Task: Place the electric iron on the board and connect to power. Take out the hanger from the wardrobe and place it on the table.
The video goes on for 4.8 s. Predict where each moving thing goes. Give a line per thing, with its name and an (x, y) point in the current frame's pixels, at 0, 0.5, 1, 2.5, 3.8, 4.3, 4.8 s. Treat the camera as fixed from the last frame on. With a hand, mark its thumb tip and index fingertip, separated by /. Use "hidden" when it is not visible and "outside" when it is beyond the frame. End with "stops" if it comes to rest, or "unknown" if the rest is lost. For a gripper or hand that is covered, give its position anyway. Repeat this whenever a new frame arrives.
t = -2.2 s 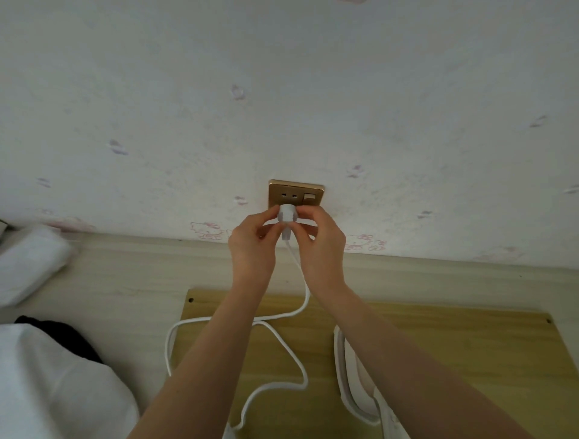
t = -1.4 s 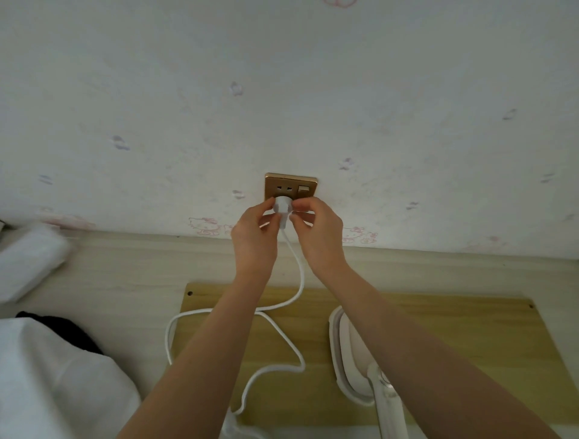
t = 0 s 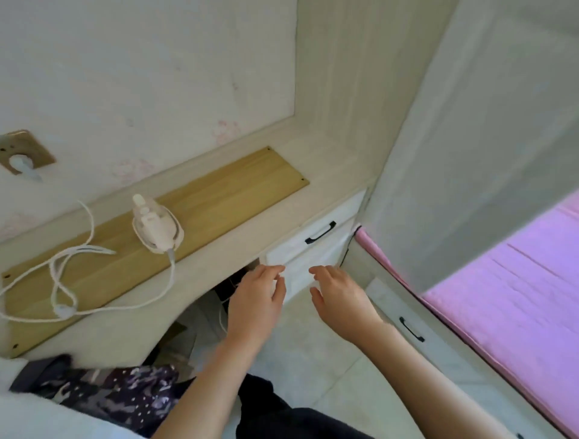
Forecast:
left hand: (281, 276)/(283, 266) (470, 355)/(474, 347) (550, 322)/(552, 323) (543, 196)/(530, 190) outside outside outside
right hand: (312, 285)/(310, 266) (503, 404)/(500, 380) outside/(578, 375) (576, 211)/(562, 207) (487, 17)/(477, 24) outside outside

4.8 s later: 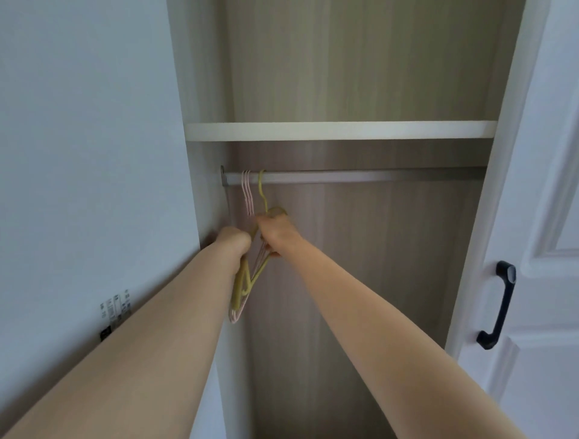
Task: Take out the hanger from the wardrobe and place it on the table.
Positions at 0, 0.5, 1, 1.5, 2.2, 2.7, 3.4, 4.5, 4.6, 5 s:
bunch of pink and yellow hangers: (253, 244) (259, 248) (268, 236) (287, 239) (355, 364) outside hidden hidden hidden hidden
left hand: (241, 240)/(242, 243) (251, 247)/(250, 249) (246, 236)/(258, 233) (273, 230)/(283, 227) (337, 338)/(351, 343) outside outside unknown
right hand: (255, 216)/(255, 229) (256, 233)/(256, 235) (271, 220)/(277, 227) (286, 211)/(288, 223) (349, 320)/(341, 322) outside outside unknown

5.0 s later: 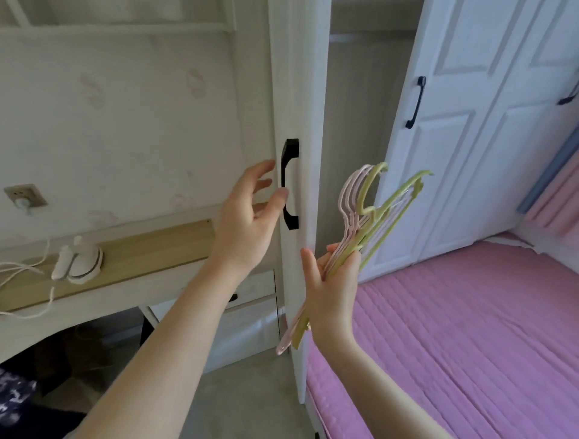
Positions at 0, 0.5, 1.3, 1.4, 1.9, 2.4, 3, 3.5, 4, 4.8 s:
bunch of pink and yellow hangers: (353, 244) (363, 245) (437, 216) (449, 212) (473, 179) (459, 152) (428, 142) (413, 148) (411, 146) (400, 159)
white wardrobe door with black handle: (300, 163) (298, 146) (351, 137) (356, 130) (369, 116) (350, 106) (333, 106) (323, 106) (321, 109) (304, 195)
left hand: (282, 186)/(276, 163) (298, 181)/(304, 147) (379, 187)/(375, 179) (391, 184)/(386, 175) (424, 165)/(423, 122) (394, 146)/(411, 121) (378, 136)/(399, 114) (372, 136)/(390, 113) (370, 138)/(387, 113) (319, 163)/(328, 150)
right hand: (308, 248)/(327, 250) (310, 245)/(334, 246) (391, 226)/(405, 232) (402, 220)/(418, 228) (431, 186)/(442, 184) (414, 156)/(431, 151) (392, 150)/(406, 142) (372, 151)/(395, 143) (371, 149)/(394, 142) (371, 165)/(379, 165)

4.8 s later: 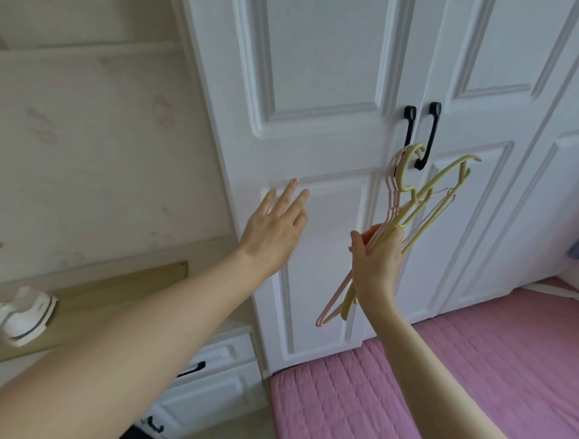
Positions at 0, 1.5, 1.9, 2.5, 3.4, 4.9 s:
bunch of pink and yellow hangers: (401, 226) outside (105, 369) (133, 293) (186, 247) (211, 275)
left hand: (284, 225)/(300, 206) (18, 421)/(23, 410) (68, 355)/(73, 346) (116, 280)/(121, 281) (161, 242)/(165, 244) (175, 287)/(173, 284)
right hand: (358, 231)/(370, 233) outside (109, 339)/(101, 360) (134, 287)/(140, 289) (189, 264)/(193, 268) (200, 309)/(200, 300)

